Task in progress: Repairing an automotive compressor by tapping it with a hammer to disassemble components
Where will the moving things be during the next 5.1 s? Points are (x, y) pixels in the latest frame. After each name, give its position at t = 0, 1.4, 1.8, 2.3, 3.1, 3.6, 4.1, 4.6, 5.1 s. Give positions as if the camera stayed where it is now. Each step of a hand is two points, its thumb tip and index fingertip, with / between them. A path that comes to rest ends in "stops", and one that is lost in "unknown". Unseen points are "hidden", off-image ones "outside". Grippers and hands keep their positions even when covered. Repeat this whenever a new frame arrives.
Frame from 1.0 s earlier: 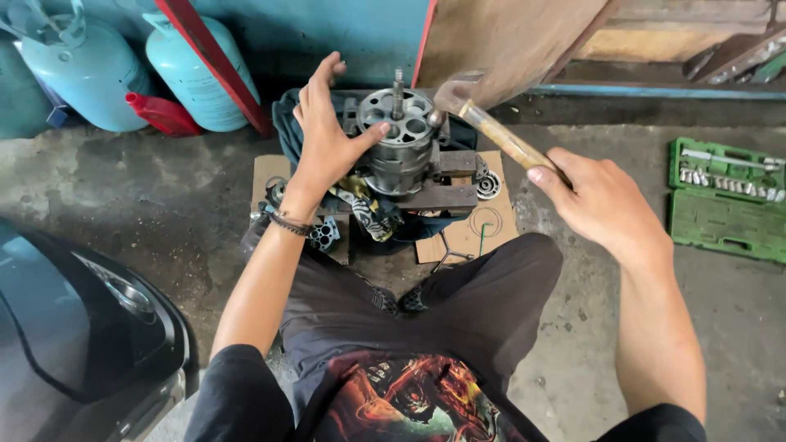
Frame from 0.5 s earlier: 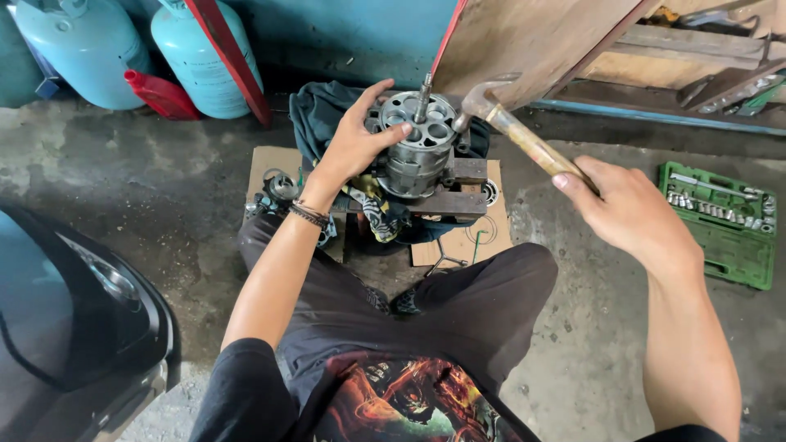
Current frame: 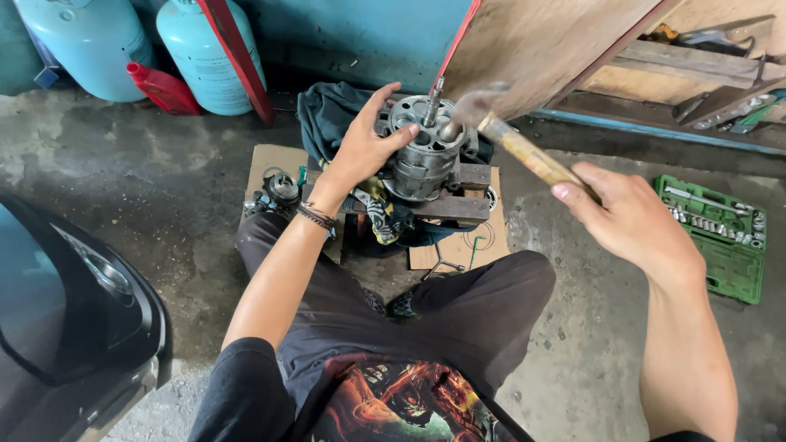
wooden-handled claw hammer: (516, 145) (487, 150) (489, 164) (474, 166) (470, 152) (457, 174) (516, 178) (502, 202) (518, 182)
left hand: (414, 132)/(397, 87) (350, 116)/(389, 91) (380, 132)/(389, 110) (374, 150)/(399, 116) (375, 150)/(402, 114) (371, 152)/(398, 114) (378, 154)/(402, 118) (391, 131)/(393, 104) (397, 139)/(393, 109)
right hand: (563, 190)/(578, 203) (524, 188)/(538, 193) (529, 205)/(550, 218) (498, 212)/(511, 217) (487, 204)/(498, 204) (472, 218)/(487, 218) (526, 227)/(519, 232) (519, 247)/(528, 248) (545, 239)/(559, 248)

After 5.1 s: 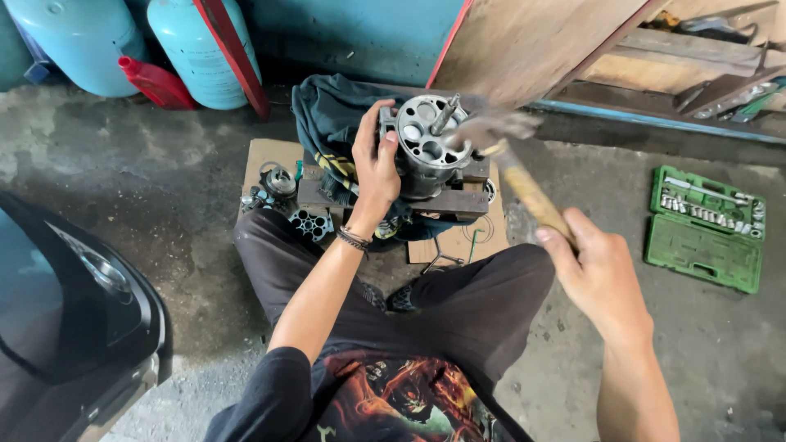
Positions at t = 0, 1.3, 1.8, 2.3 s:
wooden-handled claw hammer: (519, 179) (538, 193) (527, 206) (516, 216)
metal compressor body with shaft: (429, 145) (424, 143) (411, 145) (410, 149)
left hand: (396, 135)/(393, 104) (397, 122)/(386, 93) (378, 135)/(370, 103) (370, 150)/(369, 112)
right hand: (546, 236)/(560, 246) (550, 242)/(539, 237) (529, 249)/(513, 246) (512, 256)/(499, 252)

